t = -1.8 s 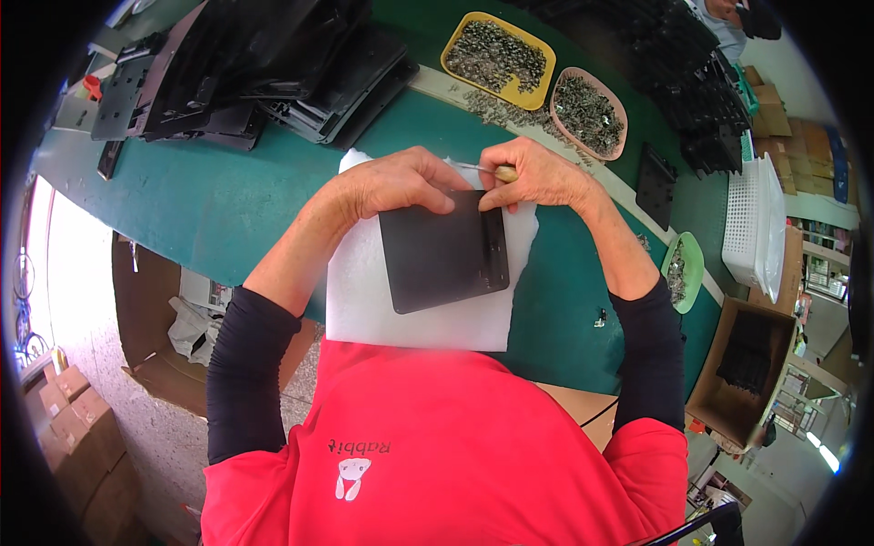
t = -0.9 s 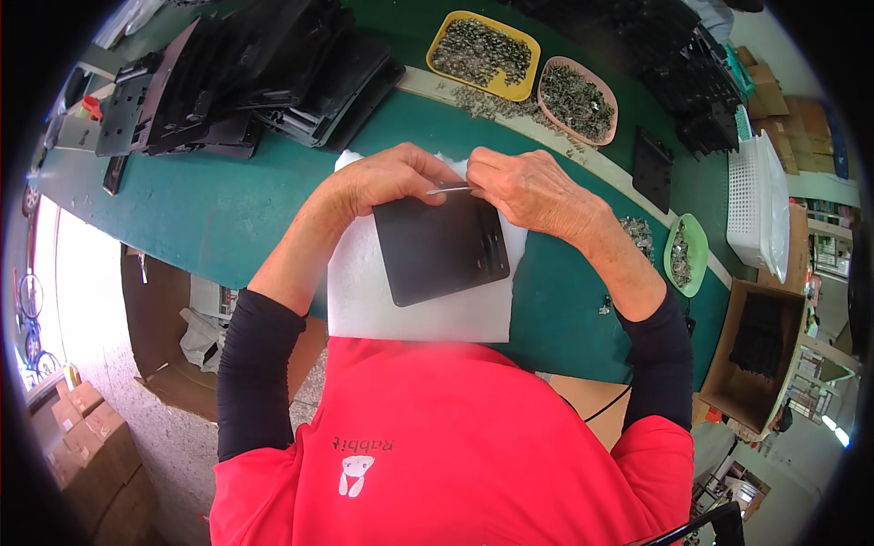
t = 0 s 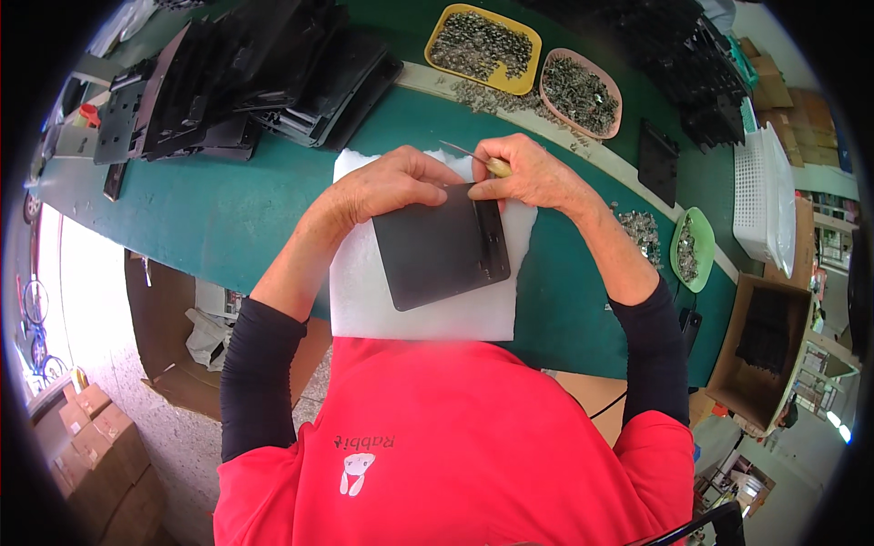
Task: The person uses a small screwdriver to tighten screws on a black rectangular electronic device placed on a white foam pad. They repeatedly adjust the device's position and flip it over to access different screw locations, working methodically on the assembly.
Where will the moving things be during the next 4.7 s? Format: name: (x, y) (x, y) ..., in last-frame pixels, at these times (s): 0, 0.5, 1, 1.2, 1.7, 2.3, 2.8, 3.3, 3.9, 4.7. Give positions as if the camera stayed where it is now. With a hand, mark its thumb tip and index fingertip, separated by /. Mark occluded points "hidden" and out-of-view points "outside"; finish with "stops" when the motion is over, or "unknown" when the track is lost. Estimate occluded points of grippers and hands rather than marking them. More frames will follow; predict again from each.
small yellow-handled screwdriver: (488, 162) (519, 189) (506, 215) (507, 217) (475, 222) (467, 217) (467, 212) (465, 209) (490, 232) (522, 262)
black rectangular plastic device: (441, 246) (445, 242) (436, 244) (439, 245) (427, 241) (434, 241) (435, 241) (435, 241) (426, 248) (433, 210)
left hand: (441, 201)/(462, 195) (420, 204)/(422, 184) (426, 193)/(424, 185) (434, 190)/(431, 184) (424, 185)/(416, 181) (431, 189)/(421, 182) (425, 186)/(428, 174) (426, 191)/(432, 179) (429, 189)/(428, 176) (452, 275)/(460, 258)
right hand: (471, 198)/(481, 185) (509, 195)/(510, 191) (499, 218)/(498, 215) (500, 220)/(499, 218) (488, 246)/(483, 231) (481, 237)/(473, 219) (478, 239)/(477, 223) (478, 235)/(473, 211) (437, 220)/(435, 210) (524, 269)/(519, 256)

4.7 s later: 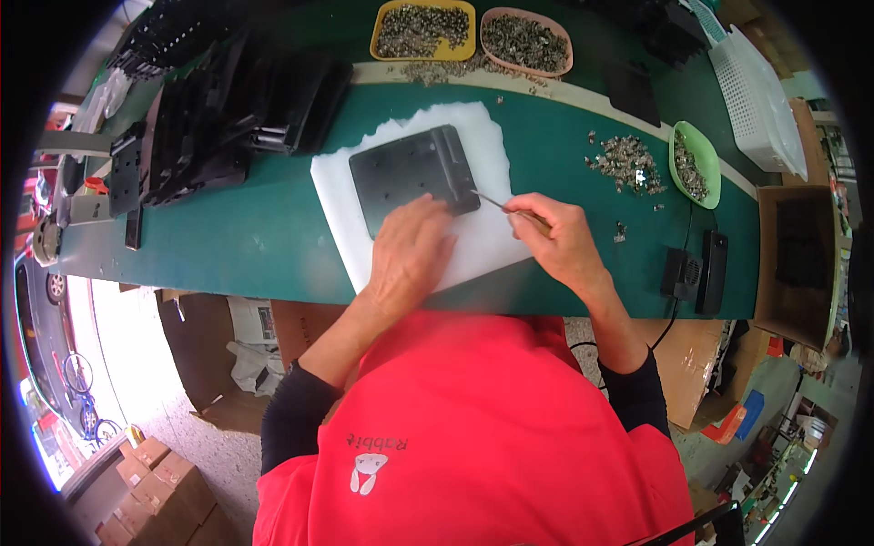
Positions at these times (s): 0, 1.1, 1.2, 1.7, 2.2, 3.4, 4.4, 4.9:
small yellow-handled screwdriver: (511, 210) (480, 211) (481, 210) (491, 188) (530, 144) (509, 111) (496, 121) (476, 121)
left hand: (448, 240)/(448, 218) (451, 214)/(450, 202) (450, 214)/(450, 202) (456, 218)/(440, 180) (460, 214)/(462, 193) (471, 210)/(463, 171) (475, 209)/(464, 166) (465, 207)/(465, 181)
right hand: (515, 216)/(507, 205) (481, 213)/(493, 220) (493, 214)/(494, 217) (496, 196)/(504, 201) (505, 156)/(508, 150) (483, 119)/(487, 124) (470, 132)/(471, 128) (462, 130)/(467, 133)

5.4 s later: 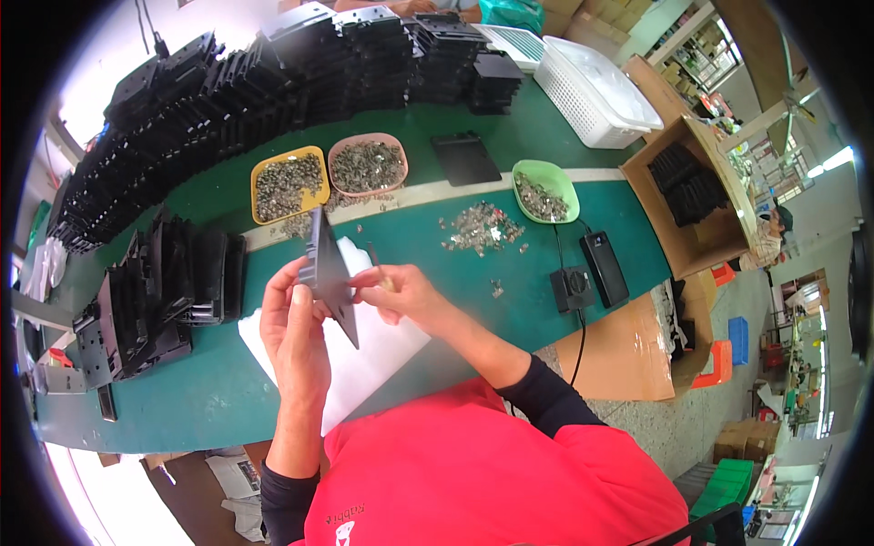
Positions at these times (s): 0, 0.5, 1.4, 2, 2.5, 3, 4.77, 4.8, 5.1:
small yellow-handled screwdriver: (382, 280) (454, 213) (531, 148) (540, 147) (532, 156) (494, 184) (474, 162) (477, 160) (477, 192)
black rectangular plastic device: (329, 276) (415, 222) (485, 154) (490, 155) (468, 156) (468, 156) (461, 150) stops
black rectangular plastic device: hidden hidden (109, 312) (103, 305) (368, 297) stops
left hand: (297, 288)/(301, 259) (433, 286)/(426, 257) (125, 290)/(105, 296) (91, 311)/(84, 292) (374, 325)/(377, 305) (383, 344)/(390, 324) (390, 352)/(393, 332) (391, 352)/(394, 331) (384, 346)/(388, 325)
right hand: (359, 293)/(353, 287) (443, 248)/(425, 263) (511, 152)/(520, 152) (520, 151)/(524, 151) (513, 155)/(518, 157) (485, 181)/(495, 174) (451, 174)/(484, 157) (452, 173)/(485, 155) (466, 195)/(471, 194)

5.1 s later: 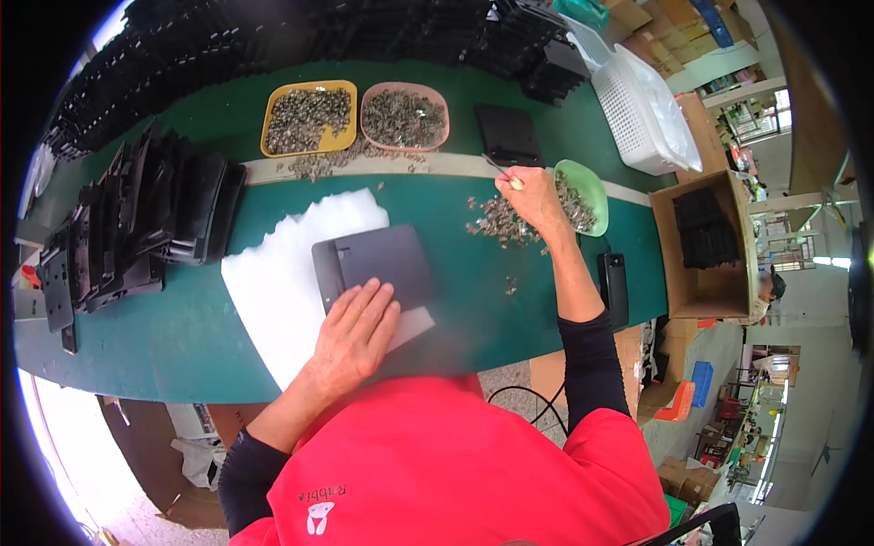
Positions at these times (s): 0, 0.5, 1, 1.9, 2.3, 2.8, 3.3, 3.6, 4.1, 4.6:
small yellow-handled screwdriver: (511, 179) (479, 189) (475, 183) (474, 255) (441, 276) (452, 275) (419, 261) (454, 244) (447, 263) (417, 257)
black rectangular plastic device: (374, 272) (345, 261) (339, 265) (363, 299) (363, 298) (356, 274) (322, 277) (316, 276) (327, 297) (364, 318)
small metal hinge clip: hidden hidden hidden (437, 269) (406, 291) (419, 291) (391, 274) (424, 250) (418, 275) (396, 269)
left hand: (380, 324)/(390, 304) (291, 265)/(294, 255) (293, 274)/(295, 265) (397, 337)/(402, 319) (363, 318)/(350, 280) (328, 283)/(320, 297) (308, 295)/(307, 320) (386, 356)/(390, 358) (342, 253)/(316, 230) (325, 291)/(313, 304)
right hand: (499, 179)/(504, 179) (472, 194)/(474, 194) (462, 195)/(464, 187) (444, 268)/(437, 264) (414, 283)/(406, 287) (422, 282)/(422, 289) (394, 270)/(399, 276) (428, 242)/(428, 254) (421, 269)/(423, 277) (397, 262)/(405, 266)

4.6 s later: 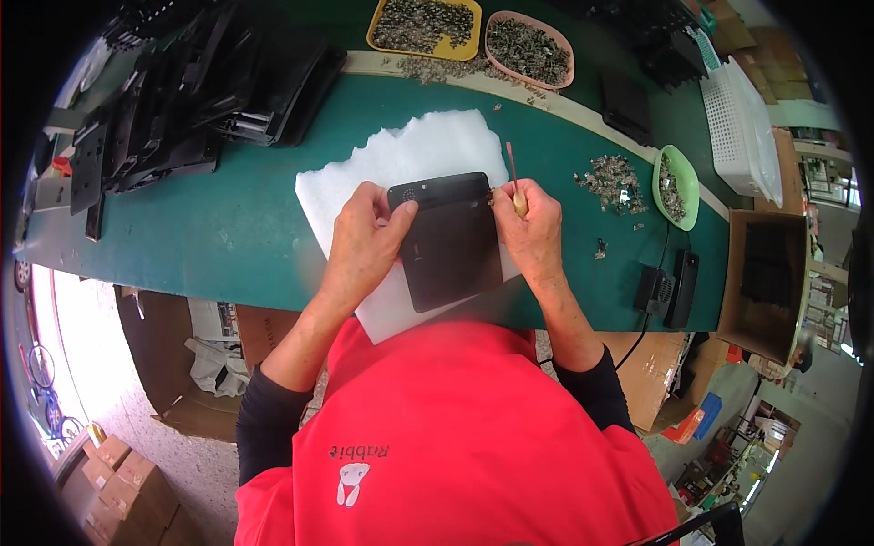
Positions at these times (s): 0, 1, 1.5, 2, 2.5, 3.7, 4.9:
small yellow-handled screwdriver: (518, 192) (504, 192) (516, 188) (514, 188) (517, 195) (508, 193) (486, 207)
left hand: (412, 202)/(393, 214) (422, 209)/(402, 223) (420, 209)/(400, 226) (422, 213)/(405, 222) (420, 215)/(402, 224) (421, 215)/(405, 224) (448, 207)/(432, 185)
right hand: (497, 192)/(501, 198) (492, 184)/(501, 190) (498, 184)/(505, 188) (495, 190)/(504, 196) (499, 193)/(510, 198) (496, 193)/(506, 194) (494, 217)/(486, 194)

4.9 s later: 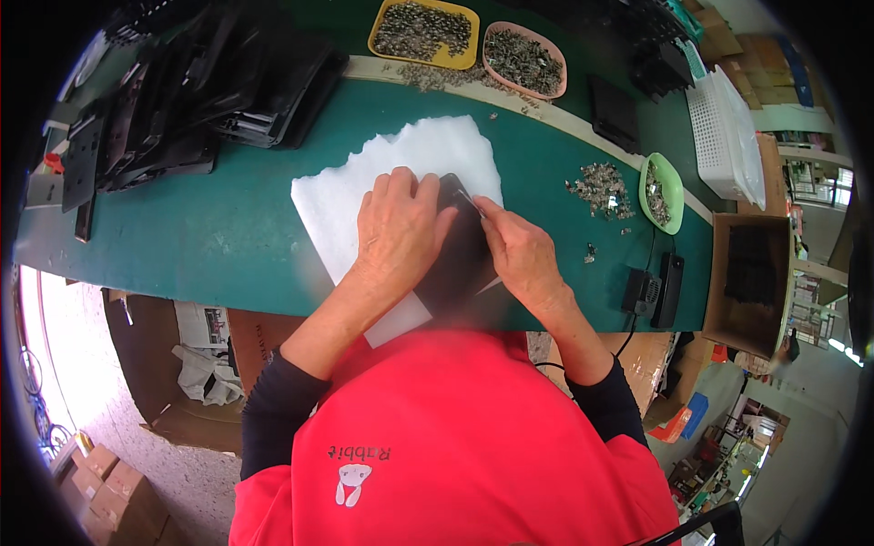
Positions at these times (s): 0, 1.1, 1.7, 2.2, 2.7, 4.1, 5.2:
small yellow-handled screwdriver: (482, 213) (476, 209) (481, 208) (480, 208) (473, 203) (471, 192) (470, 195)
right hand: (489, 223)/(482, 201) (492, 240)/(478, 198) (493, 240)/(483, 197) (496, 241)/(484, 197) (498, 239)/(484, 194) (485, 205)/(475, 192) (490, 212)/(478, 196)

